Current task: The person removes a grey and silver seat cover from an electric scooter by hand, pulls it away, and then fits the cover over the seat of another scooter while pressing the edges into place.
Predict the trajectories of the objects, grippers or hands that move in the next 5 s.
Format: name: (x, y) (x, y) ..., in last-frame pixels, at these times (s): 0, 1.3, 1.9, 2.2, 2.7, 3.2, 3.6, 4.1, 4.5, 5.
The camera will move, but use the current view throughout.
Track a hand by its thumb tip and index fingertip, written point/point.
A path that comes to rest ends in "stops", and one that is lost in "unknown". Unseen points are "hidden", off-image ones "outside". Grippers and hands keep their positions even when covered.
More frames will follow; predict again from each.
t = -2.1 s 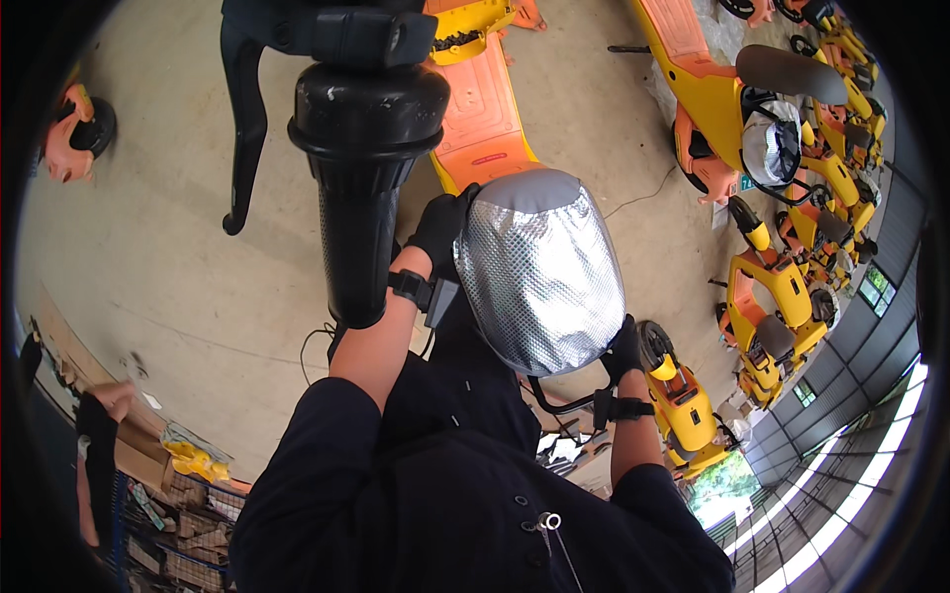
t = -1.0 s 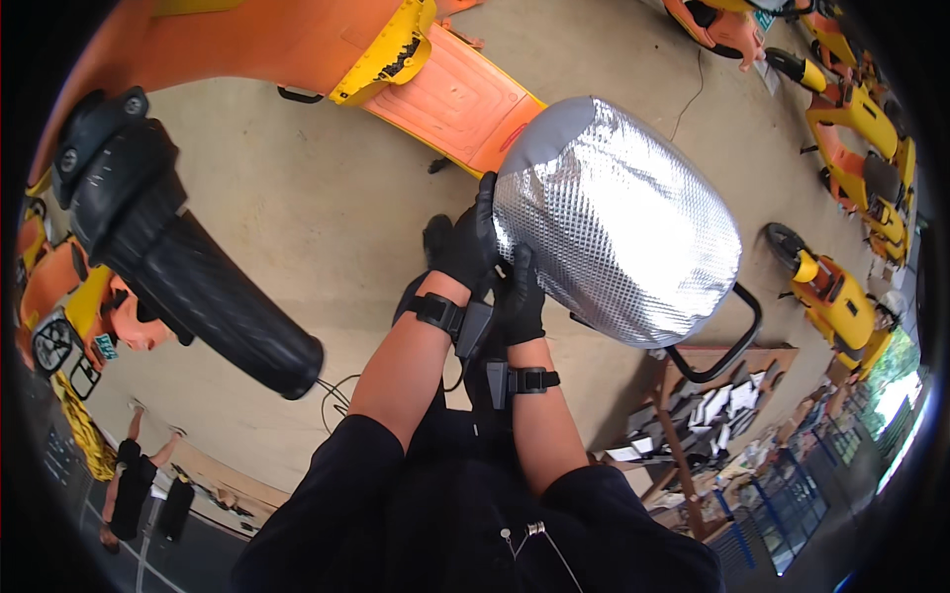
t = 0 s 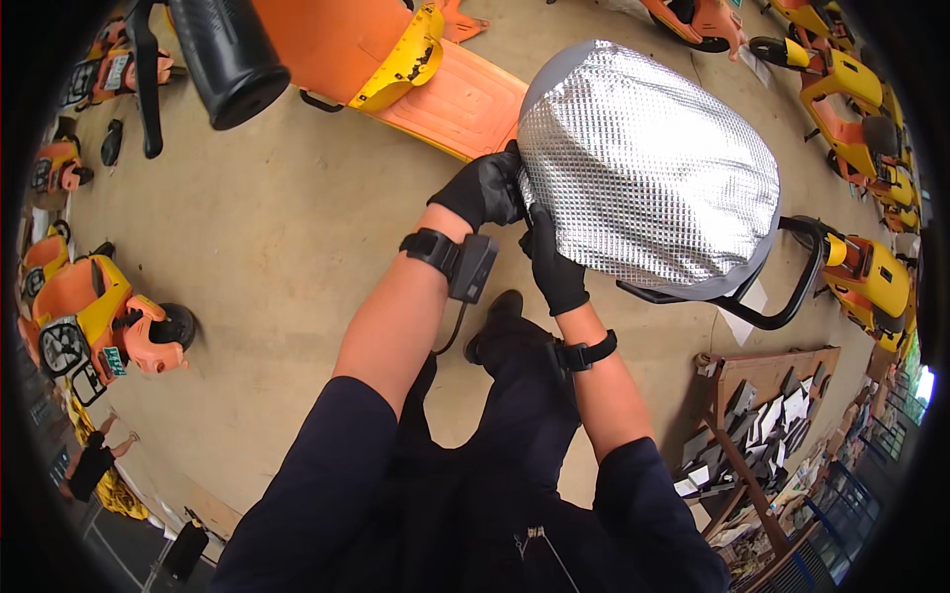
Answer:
grey and silver seat cover: (647, 170) (651, 188) (648, 191) (657, 189) (671, 188) (674, 186) (677, 168) (533, 70) (395, 88) (364, 95)
hinged scooter seat: hidden hidden hidden hidden hidden hidden hidden hidden (525, 61) (498, 74)
left hand: (516, 150)/(540, 149) (508, 153)/(534, 181) (515, 169)/(546, 182) (533, 197)/(558, 191) (564, 238)/(559, 230) (575, 239)/(573, 232) (546, 234)/(565, 223) (534, 179)/(538, 177) (551, 200)/(549, 218) (507, 187)/(515, 200)
right hand: (538, 215)/(532, 227) (540, 229)/(538, 229) (703, 316)/(685, 309) (747, 282)/(711, 268) (703, 298)/(725, 270) (722, 323)/(718, 299) (788, 296)/(755, 288) (569, 37)/(552, 50) (658, 201)/(645, 184) (564, 100)/(574, 125)

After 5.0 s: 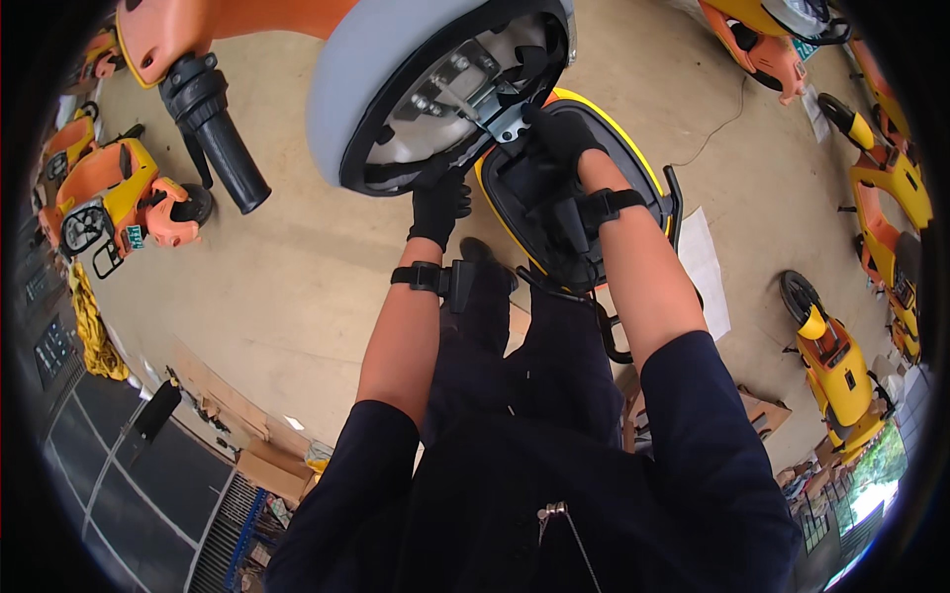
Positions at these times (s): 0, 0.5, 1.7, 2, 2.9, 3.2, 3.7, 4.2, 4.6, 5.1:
grey and silver seat cover: (356, 82) (334, 87) (322, 70) (324, 72) (396, 149) (468, 205) (567, 184) (568, 196) (579, 201) (525, 176)
hinged scooter seat: (448, 93) (433, 111) (423, 118) (422, 119) (446, 175) hidden hidden hidden hidden hidden
left hand: (457, 169)/(463, 180) (449, 164)/(462, 178) (422, 168)/(418, 170) (433, 169)/(430, 172) (432, 213)/(428, 193) (439, 222)/(448, 215) (487, 224)/(484, 201) (491, 183)/(512, 186) (495, 206)/(514, 210) (495, 201)/(511, 199)
right hand: (522, 109)/(536, 126) (510, 109)/(521, 129) (536, 95)/(534, 90) (547, 83)/(542, 81) (543, 101)/(540, 88) (609, 87)/(591, 92) (666, 206)/(668, 180) (792, 444)/(784, 449) (735, 357)/(758, 327) (570, 215)/(595, 160)

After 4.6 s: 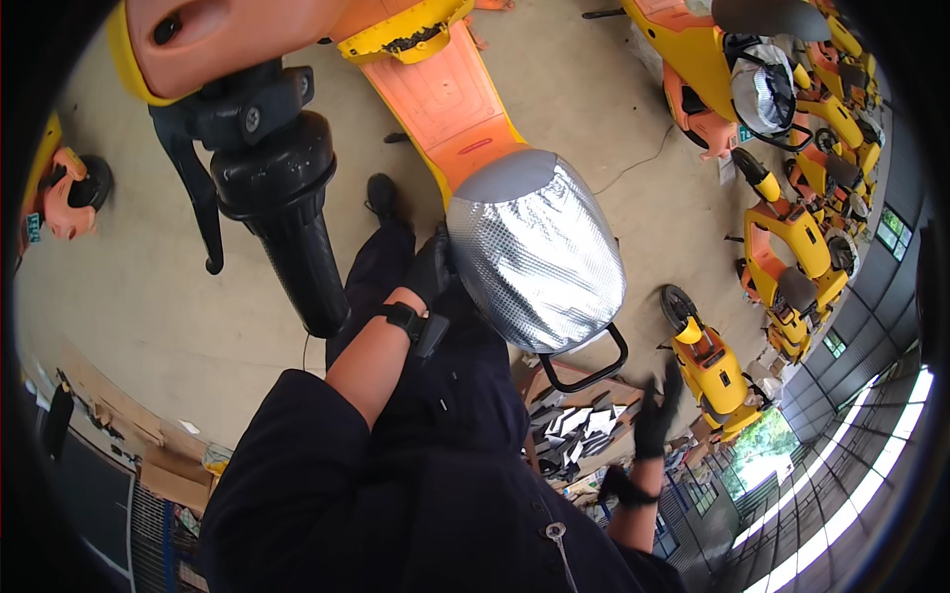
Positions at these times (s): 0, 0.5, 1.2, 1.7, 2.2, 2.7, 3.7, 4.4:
grey and silver seat cover: (536, 252) (531, 255) (539, 262) (548, 269) (539, 273) (540, 259) (533, 250) (532, 249)
left hand: (445, 234)/(458, 236) (453, 234)/(466, 233) (461, 255)/(470, 246) (463, 202)/(481, 204) (461, 186)/(490, 199) (460, 193)/(468, 211) (451, 200)/(457, 198) (442, 195)/(452, 207)
right hand: (648, 388)/(666, 368) (549, 282)/(582, 245) (617, 320)/(635, 312) (629, 312)/(660, 283) (630, 314)/(656, 287) (442, 297)/(441, 277) (448, 258)/(445, 248) (434, 251)/(442, 233)

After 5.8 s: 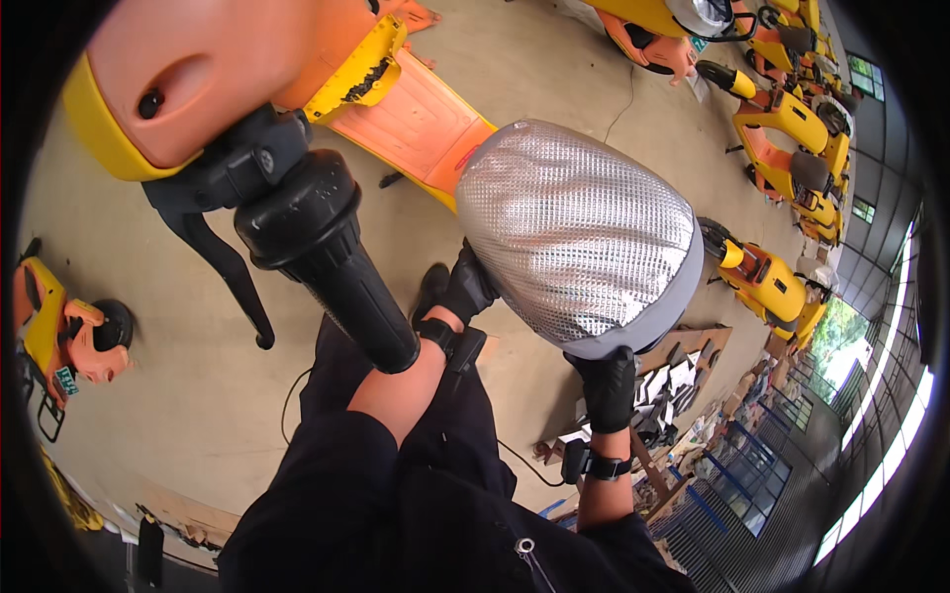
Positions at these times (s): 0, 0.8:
grey and silver seat cover: (579, 237) (372, 117)
left hand: (462, 237)/(481, 231) (425, 223)/(436, 231)
right hand: (597, 348)/(593, 338) (482, 268)/(479, 255)

